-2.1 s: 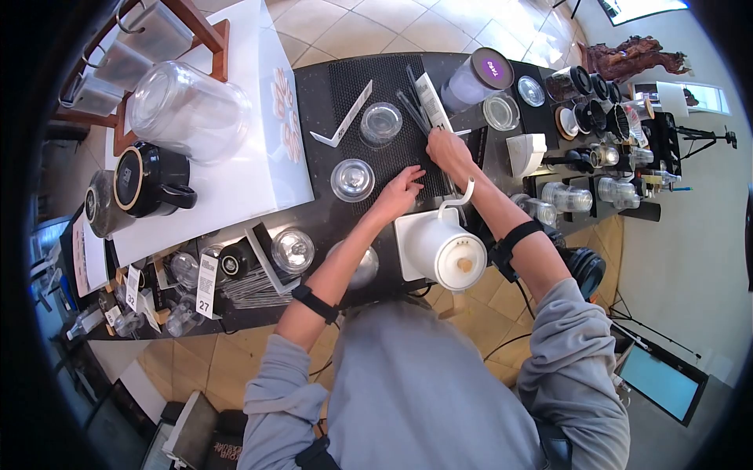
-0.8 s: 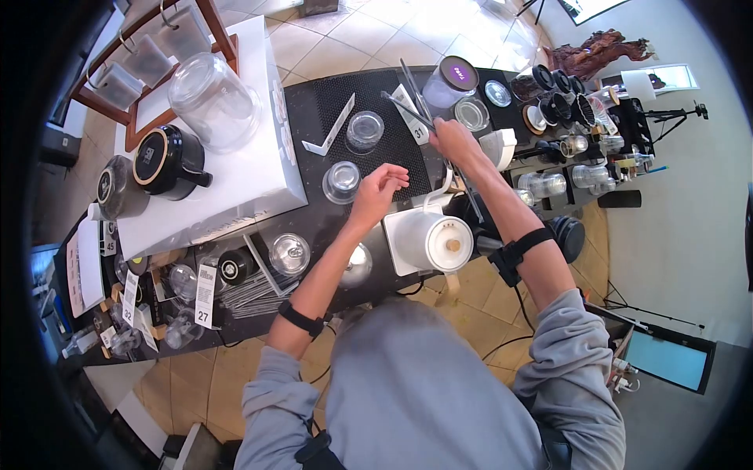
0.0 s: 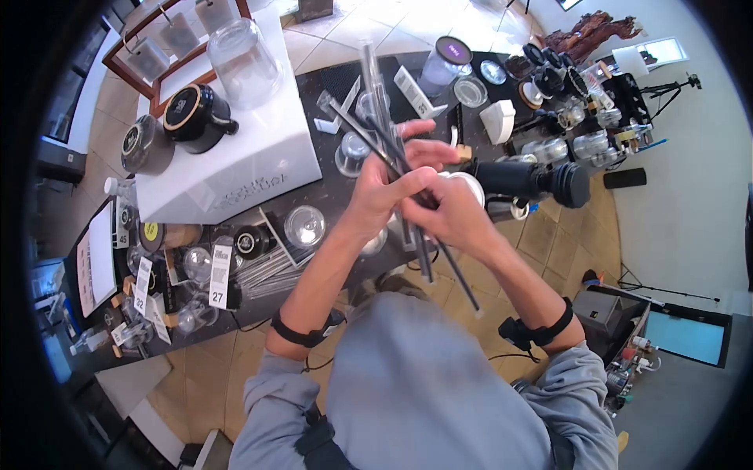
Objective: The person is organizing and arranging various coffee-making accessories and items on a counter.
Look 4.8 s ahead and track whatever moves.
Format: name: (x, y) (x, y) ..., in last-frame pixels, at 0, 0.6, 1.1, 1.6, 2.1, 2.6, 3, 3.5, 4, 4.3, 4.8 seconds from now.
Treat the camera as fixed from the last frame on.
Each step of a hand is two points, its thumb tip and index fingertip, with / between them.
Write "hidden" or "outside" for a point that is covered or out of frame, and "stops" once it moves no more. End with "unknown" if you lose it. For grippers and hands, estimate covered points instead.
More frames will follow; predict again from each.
bundle of wrapped black straws: (406, 188) (459, 291) (550, 347) (562, 369) (603, 314) (633, 259) (647, 235) (658, 206) (675, 148) (661, 99) (631, 81)
left hand: (426, 164)/(431, 133) (485, 274)/(483, 286) (563, 339)/(556, 345) (571, 373)/(567, 371) (609, 316)/(604, 318) (635, 266)/(630, 268) (646, 241)/(644, 239) (659, 214)/(654, 212) (660, 157)/(656, 159) (655, 143)/(652, 145) (651, 130)/(648, 131)
right hand: (404, 199)/(412, 195) (452, 314)/(455, 290) (548, 361)/(538, 354) (607, 332)/(599, 320) (612, 294)/(605, 296) (640, 250)/(638, 254) (652, 231)/(650, 232) (662, 207)/(660, 206) (679, 151)/(678, 150) (664, 101)/(663, 100) (633, 81)/(633, 80)

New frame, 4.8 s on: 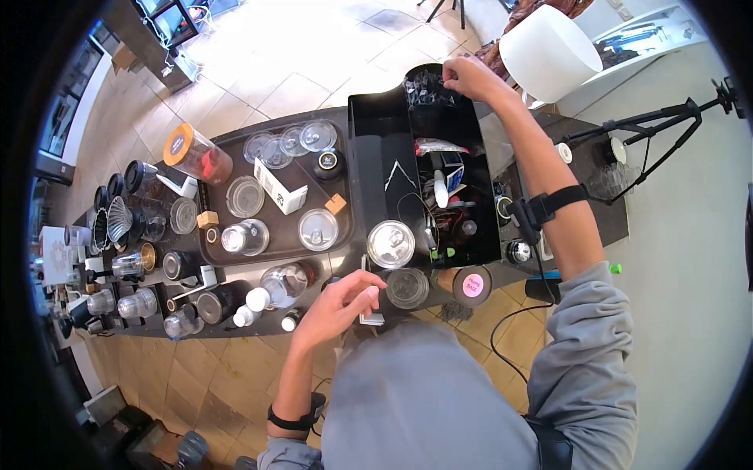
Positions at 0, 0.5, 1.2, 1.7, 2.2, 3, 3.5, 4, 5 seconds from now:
bundle of wrapped black straws: (438, 85) (418, 90) hidden hidden hidden hidden hidden hidden hidden
left hand: (376, 292)/(382, 290) (387, 287)/(393, 286) (329, 356)/(322, 359) (249, 413)/(253, 415) (254, 447)/(258, 446) (213, 449)/(213, 448) (136, 410)/(138, 410) (84, 359)/(87, 360) (73, 322)/(71, 316)
right hand: (445, 82)/(449, 79) (419, 84)/(429, 83) (404, 290)/(420, 276) (281, 394)/(290, 389) (245, 373)/(249, 370) (145, 369)/(148, 368) (119, 366)/(122, 364) (78, 344)/(77, 341) (76, 319)/(73, 314)

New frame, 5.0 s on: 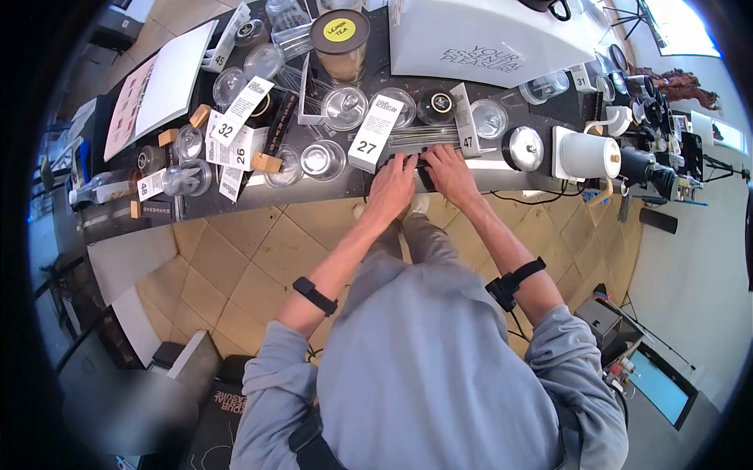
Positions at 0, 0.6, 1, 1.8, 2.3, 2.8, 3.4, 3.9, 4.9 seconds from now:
bundle of wrapped black straws: (420, 157) (430, 166) (434, 169) (429, 172) (424, 178) (424, 202) (424, 260) (544, 256) (635, 296)
left hand: (412, 179)/(414, 159) (412, 177)/(413, 169) (412, 180)/(413, 172) (415, 179)/(416, 170) (425, 187)/(420, 179) (430, 220)/(414, 236) (454, 248)/(437, 260) (561, 266)/(552, 275) (645, 300)/(637, 301)
right hand: (429, 171)/(424, 155) (447, 173)/(442, 157) (458, 171)/(449, 160) (454, 175)/(444, 167) (441, 183)/(440, 171) (434, 160)/(428, 164) (414, 220)/(439, 228) (579, 239)/(570, 253) (649, 297)/(647, 296)

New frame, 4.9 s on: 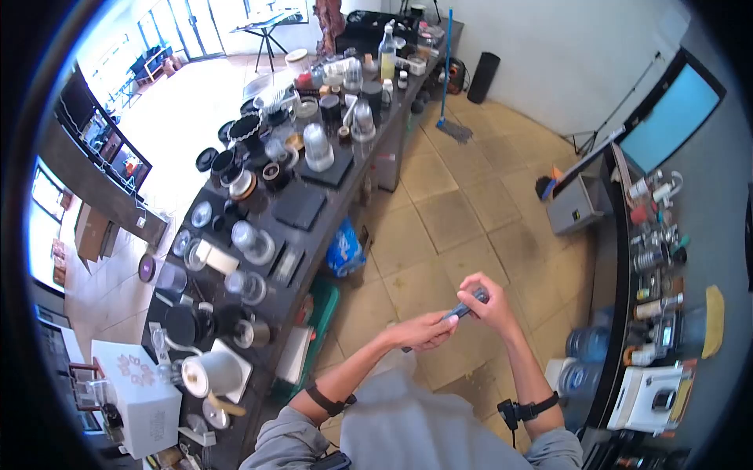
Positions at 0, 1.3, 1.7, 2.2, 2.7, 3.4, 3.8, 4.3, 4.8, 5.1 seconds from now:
bundle of wrapped black straws: (452, 315) (441, 41) outside (362, 5) (353, 21) (354, 18) hidden hidden hidden hidden
left hand: (455, 316)/(450, 333) (433, 42)/(433, 49) (384, 27)/(384, 26) (376, 29)/(377, 29) (376, 31)/(376, 31) (372, 34)/(372, 33) (372, 37)/(372, 36) (373, 39)/(373, 39) (375, 36)/(378, 38) (393, 40)/(394, 44)
right hand: (460, 294)/(462, 291) (447, 36)/(446, 38) outside outside/(362, 1) (358, 19)/(355, 20) (357, 16)/(357, 18) (350, 21)/(350, 18) (353, 14)/(350, 9) (405, 11)/(410, 15) (431, 51)/(437, 54)

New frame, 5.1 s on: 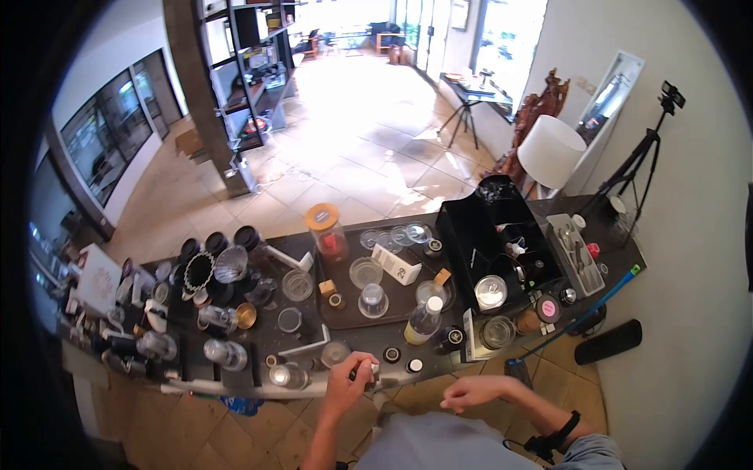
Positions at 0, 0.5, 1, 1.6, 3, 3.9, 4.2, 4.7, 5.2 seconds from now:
left hand: (368, 362)/(374, 365) outside outside outside (83, 377)/(85, 379) (72, 325)/(74, 327) stops
right hand: (444, 405)/(459, 408) (403, 457)/(403, 458) (375, 442)/(378, 439) (240, 444)/(245, 444) (99, 347)/(97, 340) (98, 342)/(98, 338) (100, 344)/(100, 340) stops

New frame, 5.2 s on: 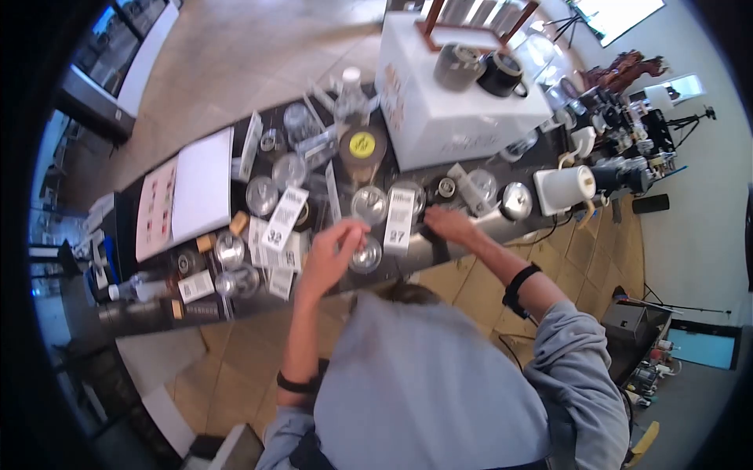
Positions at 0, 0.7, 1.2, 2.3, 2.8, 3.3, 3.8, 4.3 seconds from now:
small bundle of wrapped black straws: (442, 216) (439, 219) (431, 233) (441, 239) (465, 259) (427, 340) (410, 408) (388, 383)
left hand: (358, 231)/(365, 232) (407, 245)/(409, 247) (426, 255)/(417, 247) (446, 256)/(441, 247) (475, 247)/(457, 223) (414, 302)/(414, 290) (393, 388)/(406, 378) (371, 368)/(377, 360)
right hand: (433, 227)/(431, 222) (433, 229)/(431, 222) (426, 238)/(426, 233) (446, 243)/(451, 241) (465, 262)/(457, 266) (426, 344)/(426, 354) (407, 415)/(413, 420) (411, 366)/(414, 362)

